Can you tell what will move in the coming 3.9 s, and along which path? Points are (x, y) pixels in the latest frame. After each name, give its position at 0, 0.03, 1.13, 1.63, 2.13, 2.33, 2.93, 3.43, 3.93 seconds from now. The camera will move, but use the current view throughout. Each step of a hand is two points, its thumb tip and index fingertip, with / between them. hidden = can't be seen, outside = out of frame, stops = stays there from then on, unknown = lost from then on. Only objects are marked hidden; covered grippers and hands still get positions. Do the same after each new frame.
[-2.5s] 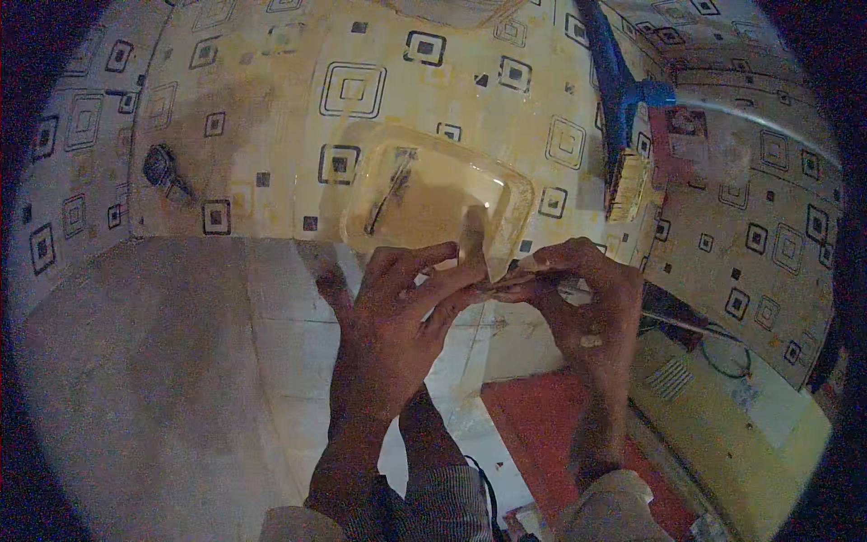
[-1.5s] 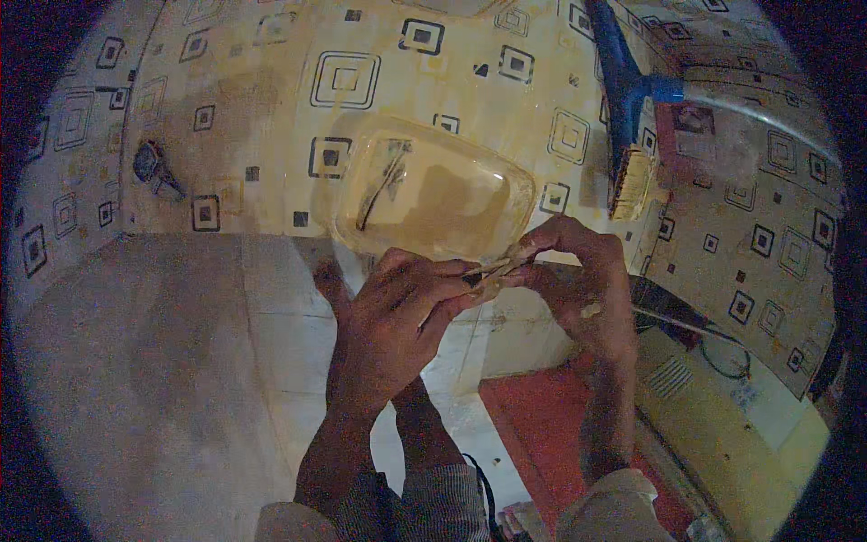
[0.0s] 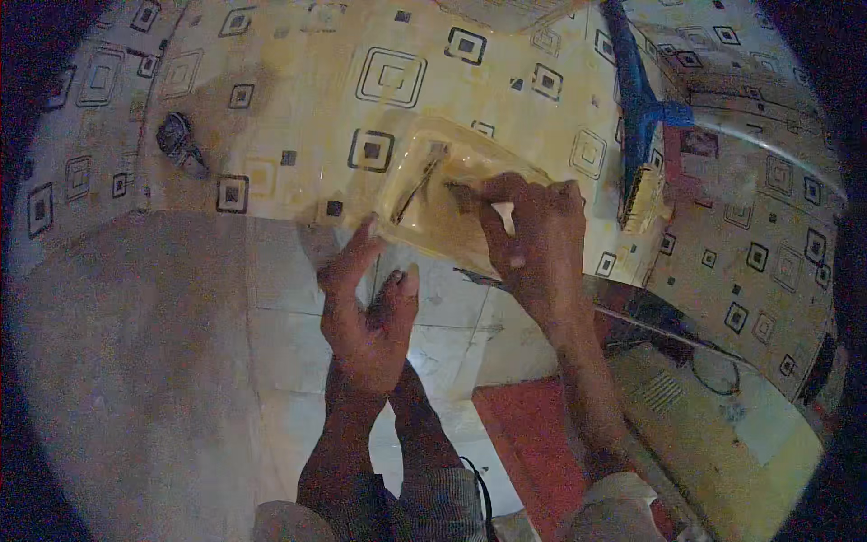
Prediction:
yellow plastic paint tray: (467, 194) (452, 195) (454, 198) (452, 195) (450, 195) (457, 201) (463, 187) stops
small paintbrush: (474, 195) (461, 204) (486, 170) (453, 199) (455, 207) (524, 205) (519, 174) (513, 226) (509, 235)
left hand: (396, 281)/(362, 242) (395, 284)/(361, 244) (401, 283)/(371, 236) (400, 284)/(373, 238) (399, 283)/(371, 239) (403, 286)/(380, 238) stops
right hand: (495, 213)/(490, 201) (486, 217)/(479, 204) (508, 191)/(510, 184) (477, 207)/(476, 197) (483, 215)/(468, 206) (536, 217)/(535, 206) (529, 209)/(523, 184) (542, 259)/(527, 222) (541, 267)/(519, 239)

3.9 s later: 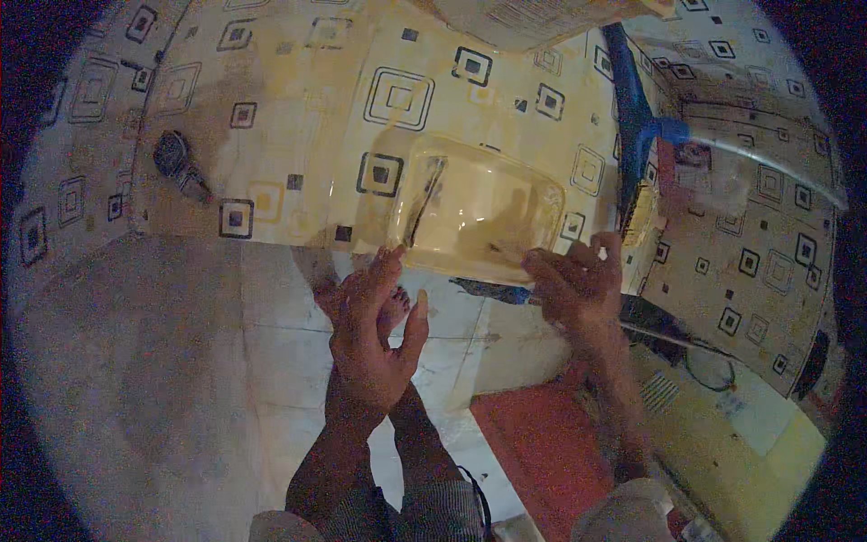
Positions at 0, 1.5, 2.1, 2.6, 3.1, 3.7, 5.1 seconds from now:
small paintbrush: (519, 255) (486, 206) (524, 213) (687, 251) (747, 292) (530, 217) (490, 225)
right hand: (549, 285)/(530, 259) (510, 217)/(504, 205) (543, 223)/(552, 205) (693, 305)/(724, 296) (746, 329)/(766, 325) (547, 219)/(560, 210) (519, 234)/(509, 221)

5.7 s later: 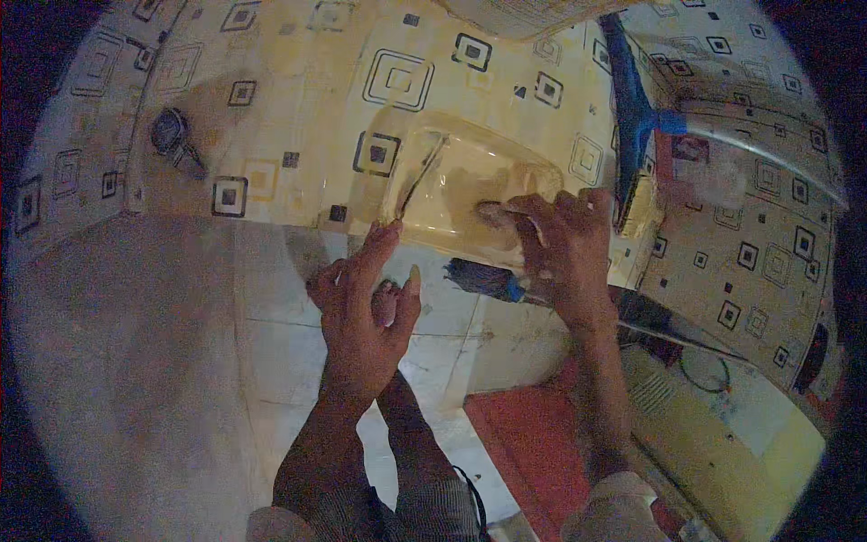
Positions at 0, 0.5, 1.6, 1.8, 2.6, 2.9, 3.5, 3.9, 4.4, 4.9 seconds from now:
yellow plastic paint tray: (471, 190) (473, 193) (475, 191) (477, 196) (476, 192) (478, 190) (476, 195) (481, 199) (463, 209) (462, 186)
small paintbrush: (501, 213) (500, 222) (496, 221) (522, 189) (491, 221) (515, 212) (542, 224) (547, 237) (570, 203) outside
left hand: (409, 287)/(388, 234) (398, 280)/(379, 235) (405, 288)/(370, 234) (406, 286)/(380, 232) (410, 284)/(388, 236) (406, 286)/(387, 237) (394, 276)/(373, 229) (410, 261)/(384, 223) (414, 246)/(375, 222) (403, 230)/(359, 204)
right hand: (524, 218)/(516, 207) (520, 231)/(503, 213) (516, 233)/(506, 217) (541, 201)/(536, 185) (516, 234)/(504, 216) (534, 225)/(526, 210) (565, 247)/(571, 233) (572, 251)/(578, 247) (589, 217)/(599, 208) (709, 7)/(712, 4)

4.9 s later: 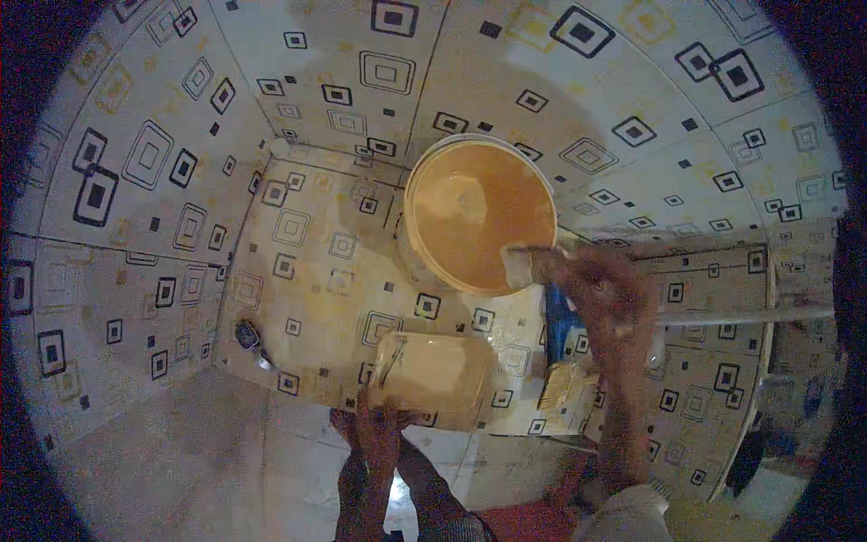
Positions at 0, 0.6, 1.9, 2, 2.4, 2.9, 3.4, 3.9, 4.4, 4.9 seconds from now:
yellow plastic paint tray: (431, 379) (432, 351) (441, 336) (439, 335) (445, 332) (449, 342) (453, 348) (446, 355) stops
small paintbrush: (536, 266) (461, 216) (513, 232) (524, 249) (530, 339) (534, 356) (570, 356) (493, 362) (456, 366) (443, 362)
left hand: (393, 404)/(367, 385) (394, 378)/(367, 358) (399, 369)/(381, 346) (399, 368)/(381, 346) (402, 363)/(389, 336) (408, 370)/(394, 344) (408, 379)/(393, 351) (408, 379)/(395, 353) (412, 380)/(395, 356) (399, 383)/(385, 359)
right hand: (563, 277)/(576, 262) (463, 212)/(466, 206) (530, 227)/(536, 206) (545, 236)/(556, 212) (573, 319)/(571, 325) (551, 363)/(559, 370) (583, 384)/(592, 376) (506, 366)/(510, 361) (467, 366)/(469, 357) (461, 365)/(456, 356)

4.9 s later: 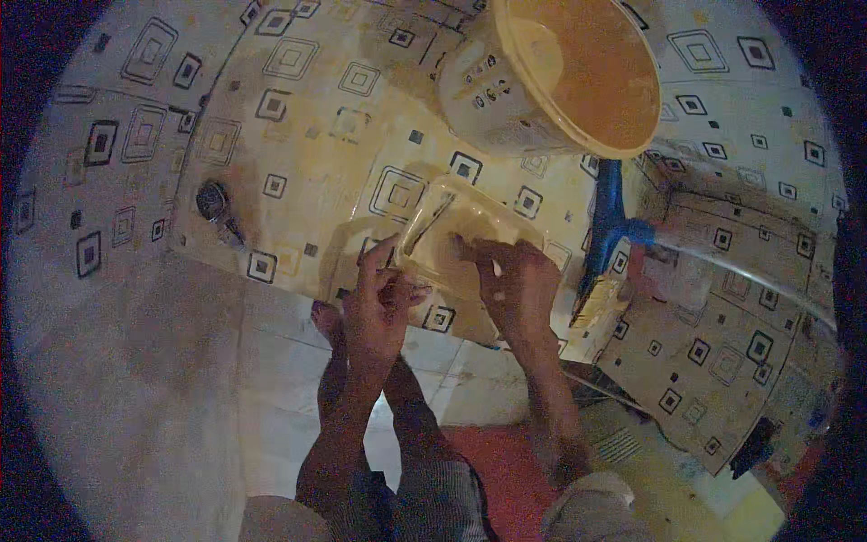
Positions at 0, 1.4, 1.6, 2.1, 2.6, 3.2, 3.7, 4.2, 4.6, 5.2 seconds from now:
small paintbrush: (469, 249) (505, 260) (504, 236) (502, 261) (588, 302) (537, 276) (466, 239) (504, 249) (479, 282) (463, 260)
right hand: (493, 256)/(488, 243) (518, 272)/(512, 260) (518, 251)/(513, 235) (516, 267)/(509, 256) (611, 331)/(619, 327) (575, 306)/(578, 296) (487, 281)/(464, 256) (527, 279)/(511, 263) (499, 313)/(483, 290) (481, 291)/(465, 269)

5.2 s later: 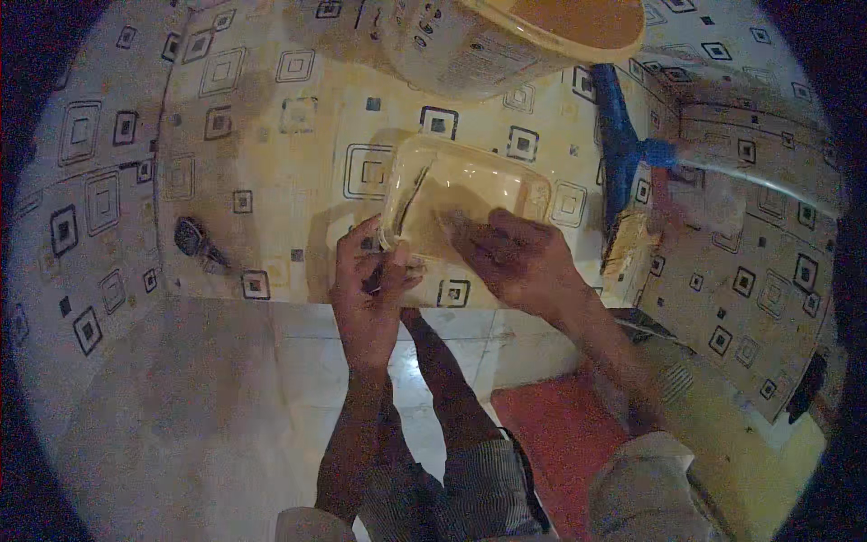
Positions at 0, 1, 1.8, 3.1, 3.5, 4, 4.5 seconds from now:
small paintbrush: (459, 226) (467, 208) (426, 199) (458, 246) (501, 233) (496, 241) (500, 227)
thin paint-covered scrap: (412, 195) (412, 195) (399, 197) (411, 214) (418, 181) (419, 199) (433, 201)
left hand: (406, 250)/(376, 221) (378, 256)/(376, 244) (382, 205)/(372, 190) (386, 183)/(385, 168) (412, 185)/(405, 174) (408, 214)/(416, 202) (425, 221)/(433, 208)
right hand: (488, 256)/(464, 235) (478, 215)/(475, 202) (444, 220)/(437, 201) (485, 286)/(484, 260) (519, 267)/(524, 255) (517, 266)/(522, 254) (513, 249)/(519, 240)

